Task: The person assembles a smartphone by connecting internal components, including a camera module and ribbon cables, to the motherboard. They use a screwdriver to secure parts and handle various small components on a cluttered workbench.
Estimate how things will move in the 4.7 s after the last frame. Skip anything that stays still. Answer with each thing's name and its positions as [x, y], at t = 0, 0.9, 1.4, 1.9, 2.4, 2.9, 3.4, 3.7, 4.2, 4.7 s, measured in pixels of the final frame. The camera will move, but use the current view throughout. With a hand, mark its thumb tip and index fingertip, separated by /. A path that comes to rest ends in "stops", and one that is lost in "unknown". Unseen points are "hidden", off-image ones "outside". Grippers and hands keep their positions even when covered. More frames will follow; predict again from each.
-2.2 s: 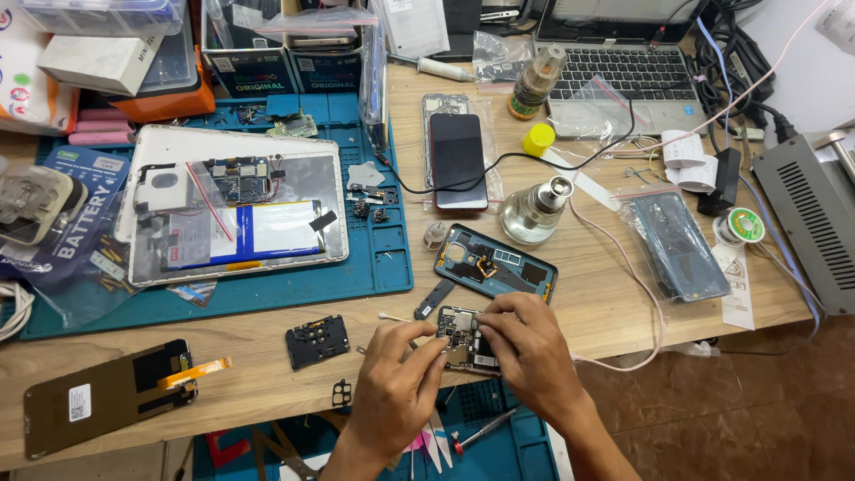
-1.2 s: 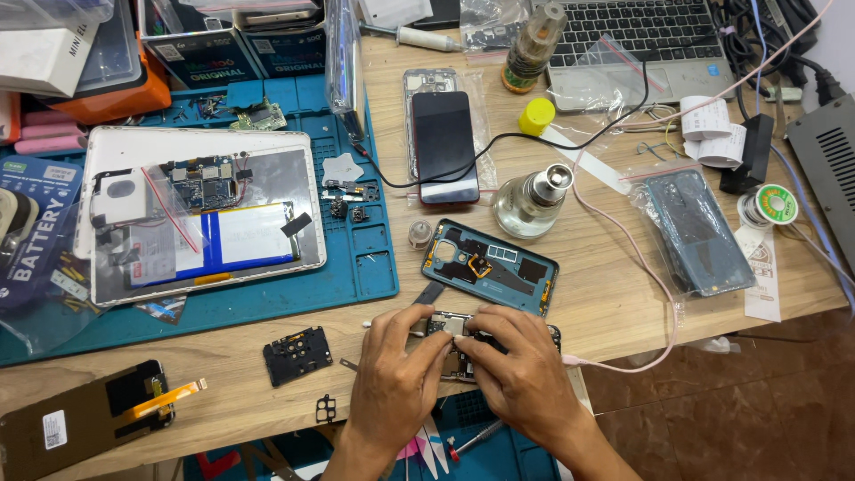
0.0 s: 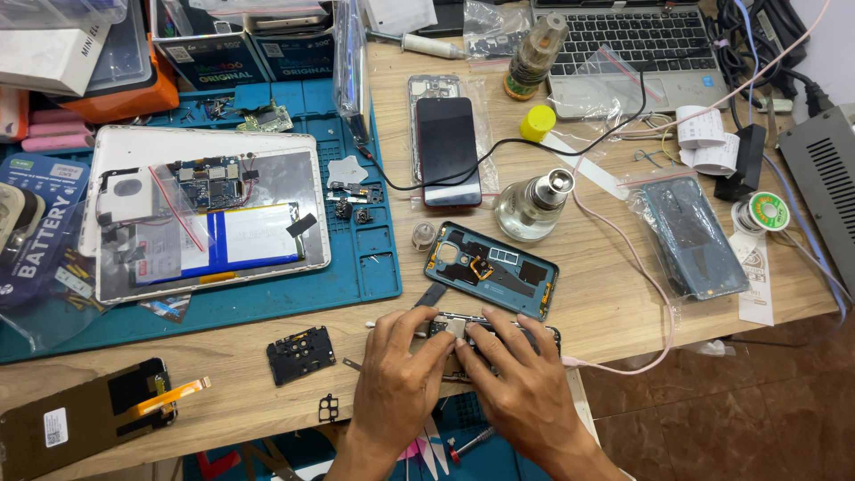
small black camera bracket: [329, 408] [329, 408] [329, 408] [329, 408] [329, 408] [332, 408] [361, 405] [440, 349] [448, 342] [440, 343]
left hand: [446, 346]/[450, 333] [437, 348]/[442, 330] [435, 364]/[432, 347] [450, 466]/[453, 452] [332, 437]/[309, 409] [334, 433]/[329, 411] [362, 429]/[359, 405] [440, 371]/[445, 356] [452, 362]/[453, 349] [442, 358]/[452, 314]
right hand: [470, 356]/[460, 344] [480, 359]/[460, 348] [543, 413]/[575, 338] [522, 400]/[550, 333] [544, 402]/[589, 341] [537, 415]/[563, 366] [544, 412]/[566, 364] [532, 419]/[548, 376] [518, 422]/[530, 382] [464, 406]/[472, 373]

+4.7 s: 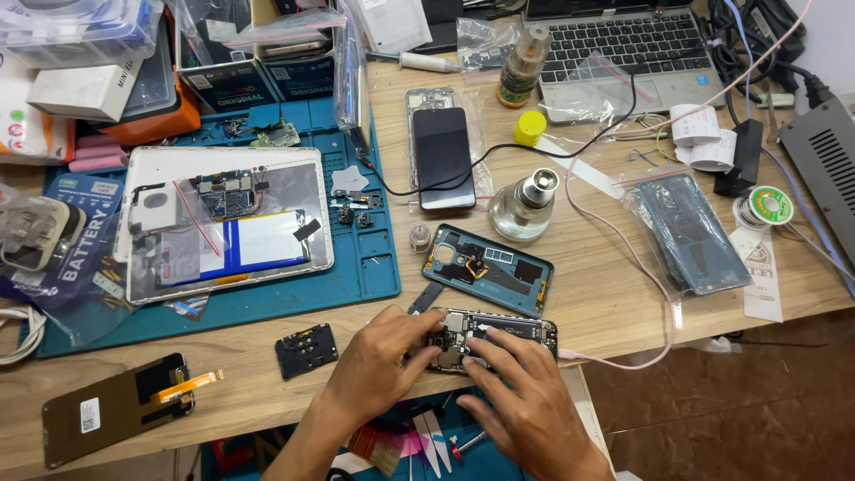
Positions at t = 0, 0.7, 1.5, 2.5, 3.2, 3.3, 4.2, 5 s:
small module with orange ribbon cable: [477, 269] [477, 269] [477, 269] [477, 269] [477, 269] [477, 269] [474, 266] [502, 257]
left hand: [438, 352]/[445, 309] [434, 353]/[439, 318] [435, 348]/[441, 326] [415, 339]/[424, 327] [241, 352]/[253, 342] [237, 356]/[250, 346] [273, 349]/[280, 342] [278, 352]/[282, 341]
right hand: [458, 396]/[465, 365] [457, 399]/[460, 368] [431, 399]/[444, 350] [442, 420]/[450, 384] [456, 445]/[458, 430] [454, 444]/[453, 431] [468, 283]/[481, 266] [504, 255]/[499, 256]

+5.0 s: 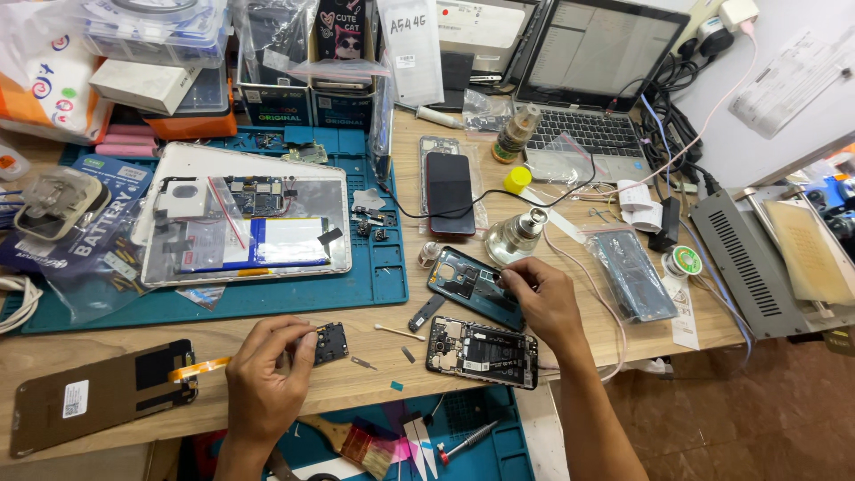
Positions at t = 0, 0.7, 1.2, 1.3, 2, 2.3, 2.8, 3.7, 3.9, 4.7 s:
small module with orange ribbon cable: [500, 278] [481, 323] [474, 337] [472, 339] [493, 349] [492, 352] [479, 372] [481, 407] [480, 382] [472, 335]
left hand: [310, 338]/[312, 329] [313, 338]/[313, 330] [316, 339]/[316, 330] [316, 338]/[316, 331] [316, 339]/[316, 330] [318, 340]/[315, 332] [473, 379]/[480, 366] [485, 402]/[489, 407] [462, 374]/[467, 360] [450, 368]/[445, 343]
right hand: [504, 275]/[499, 276] [491, 321]/[482, 313] [483, 341]/[474, 325] [482, 343]/[473, 329] [497, 351]/[499, 348] [498, 355]/[502, 354] [470, 382]/[481, 380] [485, 409]/[483, 400] [493, 392]/[482, 376] [480, 339]/[478, 334]

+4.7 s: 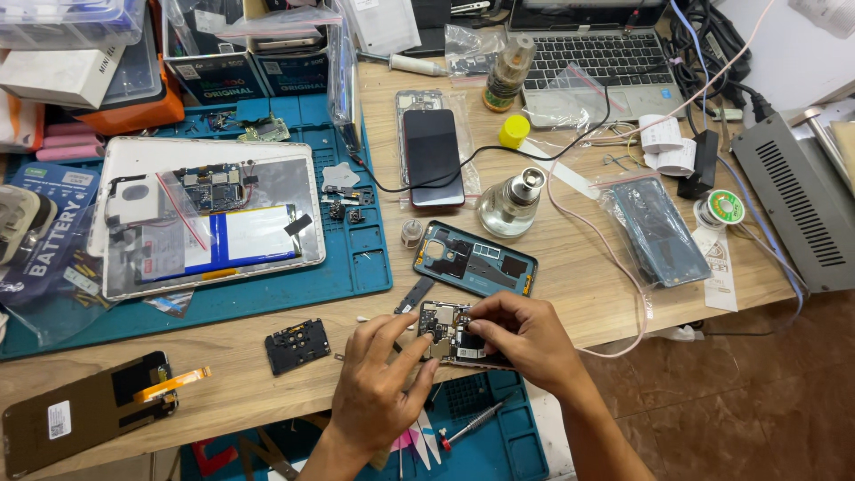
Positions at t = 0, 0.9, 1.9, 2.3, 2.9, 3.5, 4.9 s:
small module with orange ribbon cable: [462, 322] [453, 321] [464, 329] [454, 358] [453, 368] [463, 357] [458, 337]
left hand: [436, 363]/[429, 336] [460, 377]/[448, 327] [454, 370]/[433, 325] [452, 377]/[450, 352] [443, 379]/[449, 383] [457, 367]/[461, 361] [453, 345]/[449, 349]
right hand: [472, 325]/[469, 320] [463, 319]/[457, 316] [470, 325]/[469, 318] [462, 361]/[469, 360] [466, 380]/[468, 362] [469, 351]/[463, 343] [482, 339]/[468, 329]

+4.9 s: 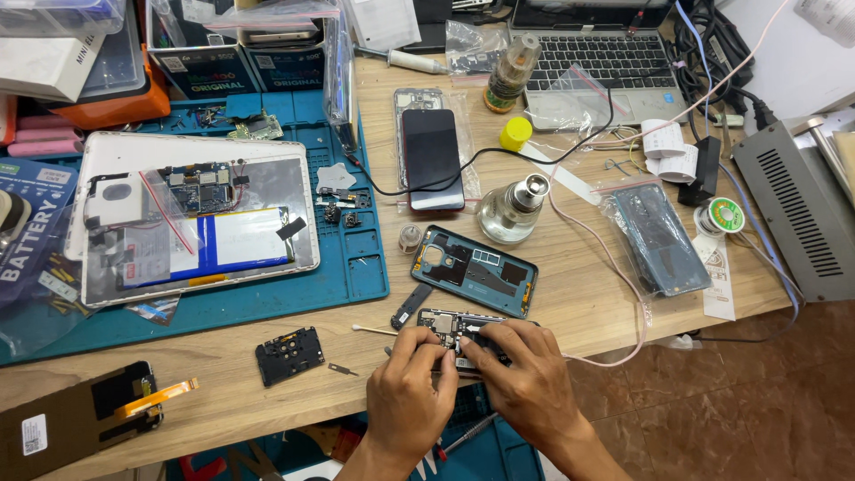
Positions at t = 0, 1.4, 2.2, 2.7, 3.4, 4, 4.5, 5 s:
left hand: [449, 355]/[445, 359] [451, 359]/[448, 357] [450, 363]/[448, 363] [442, 357]/[441, 350] [444, 319]/[440, 319] [445, 321]/[439, 322] [451, 322]/[436, 328] [452, 321]/[438, 331]
right hand: [479, 350]/[465, 340] [466, 344]/[470, 338] [465, 341]/[467, 345] [463, 340]/[467, 346] [462, 338]/[468, 345] [462, 337]/[466, 343] [459, 336]/[466, 341] [476, 347]/[474, 341]

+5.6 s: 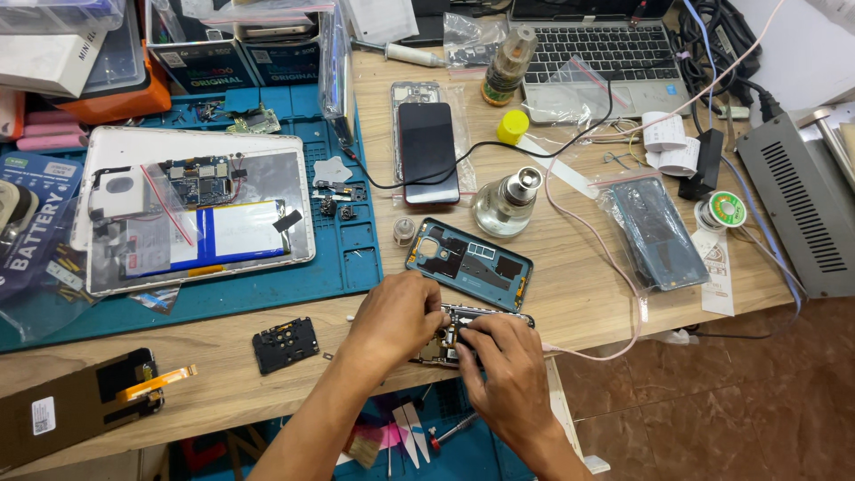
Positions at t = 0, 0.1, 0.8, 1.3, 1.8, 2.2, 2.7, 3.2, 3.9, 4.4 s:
opened smartphone with exposed motherboard: [472, 338] [471, 337] [469, 341] [456, 339] [451, 330] stops
left hand: [448, 316]/[431, 324] [446, 315]/[434, 323] [419, 333]/[416, 316] [445, 361]/[438, 337] [443, 349]/[440, 338] stops
right hand: [459, 345]/[462, 334] [460, 341]/[461, 334] [496, 388]/[511, 347] [472, 334]/[458, 328] [462, 332]/[446, 322] [453, 340]/[444, 324] stops

